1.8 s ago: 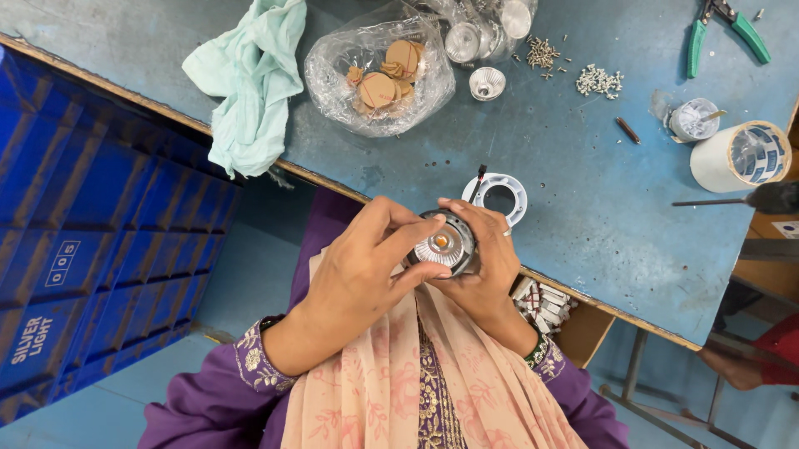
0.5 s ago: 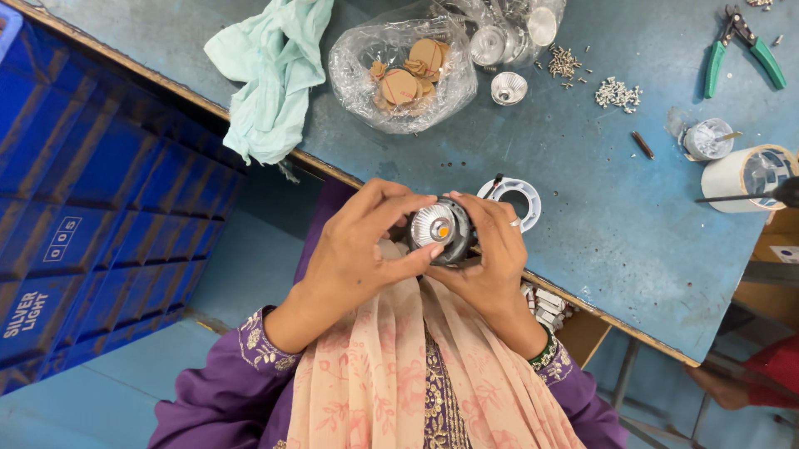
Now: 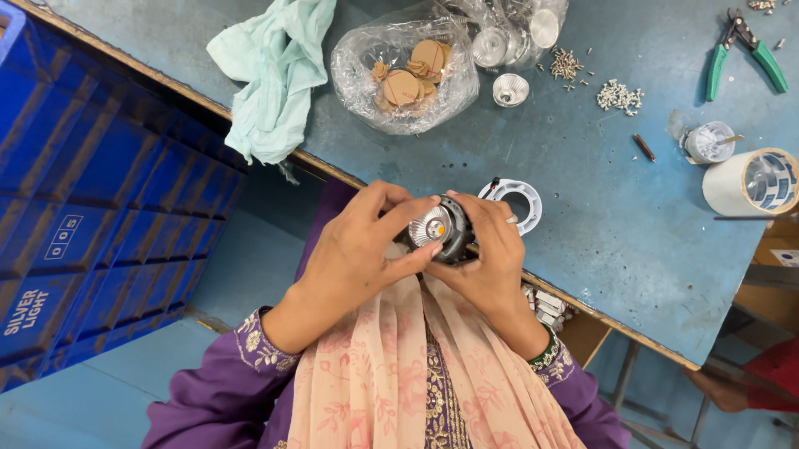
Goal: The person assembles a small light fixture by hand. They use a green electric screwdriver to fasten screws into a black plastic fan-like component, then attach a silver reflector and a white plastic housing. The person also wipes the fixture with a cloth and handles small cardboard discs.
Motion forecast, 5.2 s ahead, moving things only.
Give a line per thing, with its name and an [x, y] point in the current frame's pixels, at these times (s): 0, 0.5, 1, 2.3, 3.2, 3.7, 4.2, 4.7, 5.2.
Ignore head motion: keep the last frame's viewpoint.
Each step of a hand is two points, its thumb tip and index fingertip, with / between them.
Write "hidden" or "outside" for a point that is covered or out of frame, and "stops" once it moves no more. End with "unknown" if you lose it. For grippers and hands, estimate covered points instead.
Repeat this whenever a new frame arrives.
black finned heat sink with wire: [449, 231] [454, 232] [453, 232] [448, 235] [455, 229] [453, 245] [418, 328] [413, 296] [426, 226]
silver reflector cup: [431, 227] [432, 232] [431, 230] [428, 227] [439, 230] [425, 250] [409, 271] [390, 296] hidden
left hand: [433, 249]/[432, 199] [437, 255]/[437, 205] [437, 253]/[437, 204] [427, 248]/[433, 205] [446, 250]/[442, 212] [451, 207]/[454, 148] [448, 267]/[482, 237] [432, 250]/[450, 178] [426, 255]/[435, 196]
right hand: [421, 250]/[453, 195] [426, 253]/[456, 200] [425, 250]/[455, 199] [421, 255]/[451, 199] [428, 244]/[455, 196] [417, 262]/[449, 199] [389, 335]/[402, 276] [387, 302]/[409, 246] [442, 265]/[505, 181]

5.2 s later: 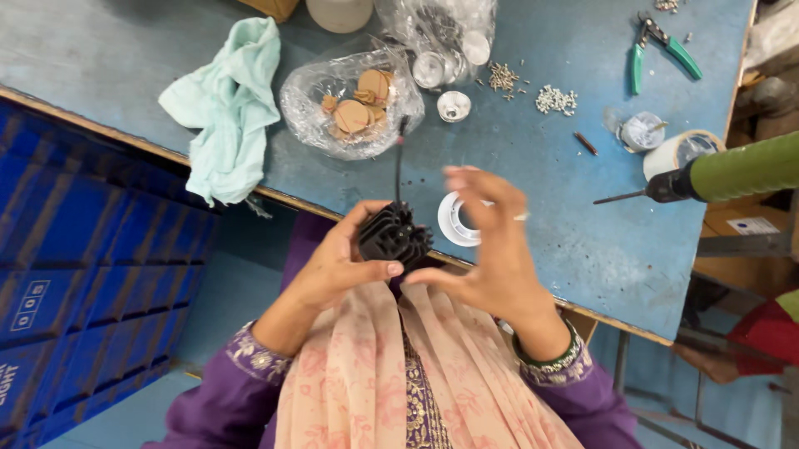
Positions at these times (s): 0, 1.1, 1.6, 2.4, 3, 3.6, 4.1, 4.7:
black finned heat sink with wire: [393, 239] [455, 217] [457, 211] [461, 246] [454, 212] stops
left hand: [396, 267]/[400, 209] [473, 243]/[472, 187] [473, 240]/[479, 178] [475, 283]/[484, 208] [475, 237]/[477, 182] [480, 232]/[483, 178] [483, 233]/[484, 175] [475, 231]/[484, 177]
right hand: [410, 274]/[453, 186] [460, 246]/[509, 194] [461, 240]/[513, 188] [475, 285]/[501, 196] [459, 242]/[518, 186] [462, 239]/[518, 183] stops

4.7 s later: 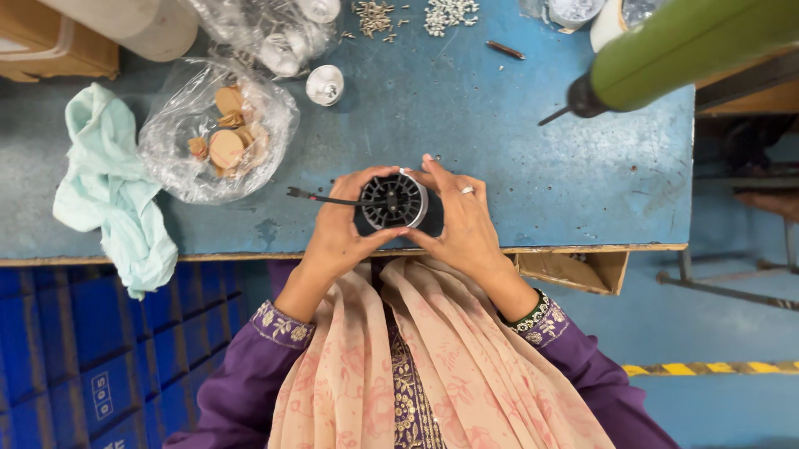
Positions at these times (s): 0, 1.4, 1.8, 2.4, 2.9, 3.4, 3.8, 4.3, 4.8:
black finned heat sink with wire: [391, 202] [411, 191] [401, 189] [373, 188] [399, 196] [398, 195] [401, 181] [400, 199] [400, 199]
left hand: [404, 231]/[386, 171] [393, 237]/[350, 176] [388, 228]/[340, 167] [377, 211]/[339, 155] [394, 235]/[353, 175] [399, 229]/[352, 166] [386, 211]/[351, 152] [367, 218]/[342, 154] [383, 45]/[388, 32]
right hand: [405, 232]/[432, 157] [387, 247]/[367, 176] [353, 229]/[341, 151] [293, 141]/[304, 109] [343, 177]/[349, 124] [382, 225]/[367, 167] [386, 208]/[369, 148] [389, 217]/[415, 103] [635, 192]/[765, 140]

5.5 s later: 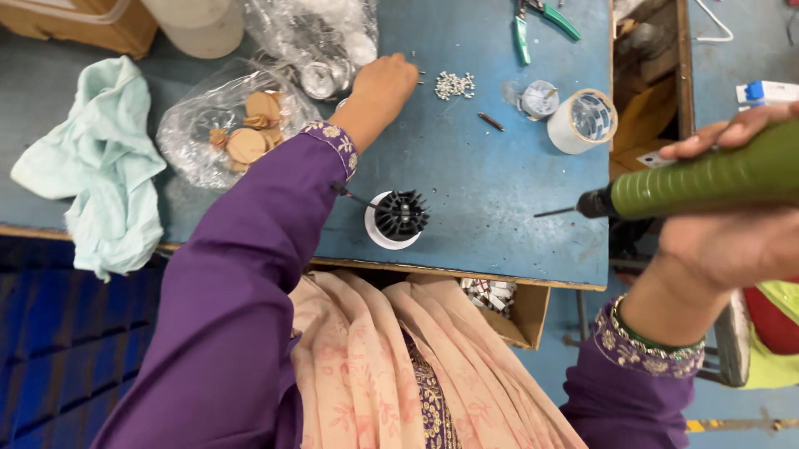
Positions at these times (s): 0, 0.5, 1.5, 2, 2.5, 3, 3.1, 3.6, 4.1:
green electric screwdriver: [712, 182] [614, 175] [586, 159] [581, 156] [574, 158] [570, 158] [570, 157] [564, 139] [558, 139]
left hand: [413, 70]/[416, 67] [335, 169]/[346, 163] [346, 206]/[358, 204] [363, 211]/[355, 191] [366, 214]/[349, 180] [356, 230]/[347, 191] [356, 229]/[347, 190] [361, 232]/[336, 182] [411, 234]/[403, 174]
right hand: outside/[747, 160] [753, 253]/[640, 183] [704, 236]/[584, 162] [650, 234]/[539, 118] [600, 237]/[507, 115] [596, 245]/[498, 110] [599, 241]/[498, 113] [590, 204]/[483, 94] [581, 202]/[469, 123]

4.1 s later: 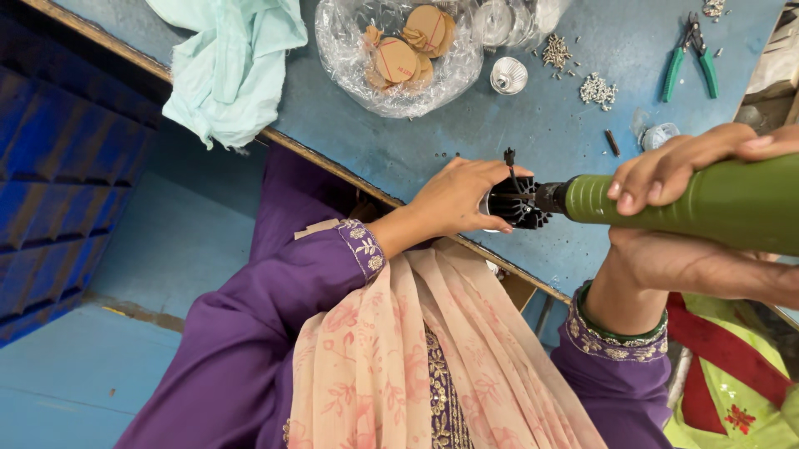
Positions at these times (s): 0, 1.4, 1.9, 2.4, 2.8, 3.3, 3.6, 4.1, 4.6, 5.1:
black finned heat sink with wire: [517, 203] [516, 205] [517, 206] [520, 202] [521, 198] [516, 205] [521, 204] [522, 204] [527, 216] [527, 216]
green electric screwdriver: [684, 203] [694, 191] [693, 202] [691, 196] [683, 178] [707, 196] [703, 195] [720, 228] [748, 304] [764, 326]
left hand: [509, 231]/[530, 172] [504, 232]/[527, 175] [506, 230]/[528, 174] [507, 227]/[525, 173] [507, 224]/[525, 169] [504, 229]/[523, 172] [506, 227]/[526, 172] [507, 234]/[526, 175] [545, 85]/[548, 76] [570, 60]/[572, 57]
right hand: outside/[697, 178] outside/[703, 149] [798, 302]/[703, 159] outside/[745, 151] outside/[729, 133] outside/[738, 147] outside/[732, 156] outside/[794, 217] outside/[776, 294] outside/[767, 305]

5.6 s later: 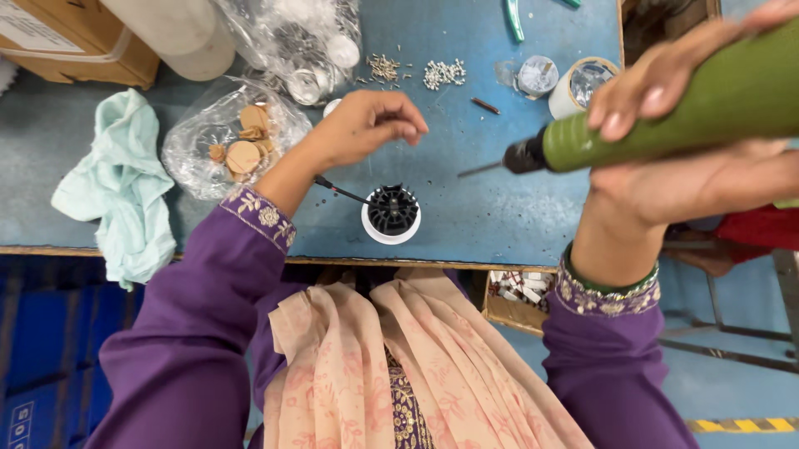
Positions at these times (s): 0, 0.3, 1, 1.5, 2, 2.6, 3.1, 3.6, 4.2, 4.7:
black finned heat sink with wire: [392, 210] [392, 210] [392, 210] [392, 210] [392, 210] [375, 205] hidden hidden hidden hidden
green electric screwdriver: [674, 110] [639, 63] [608, 95] [610, 120] [585, 118] [518, 108] [440, 65] [384, 92] [386, 70] [383, 60]
small metal screw: hidden [414, 151] [420, 163] [415, 193] hidden hidden hidden hidden hidden hidden
left hand: [414, 127]/[422, 122] [406, 148]/[416, 117] [419, 160]/[438, 119] [402, 181]/[432, 158] [388, 174]/[410, 167] [375, 174]/[380, 187] [324, 68]/[345, 71] [328, 91]/[335, 76] [376, 229]/[361, 216] [394, 202]/[391, 162]
right hand: outside/[707, 54] outside/[672, 6] [786, 151]/[652, 25] [653, 171]/[550, 85] [598, 170]/[500, 90] [493, 178]/[486, 133] [462, 182]/[480, 53] [438, 190]/[408, 99] [427, 165]/[393, 81] [418, 154]/[396, 75]

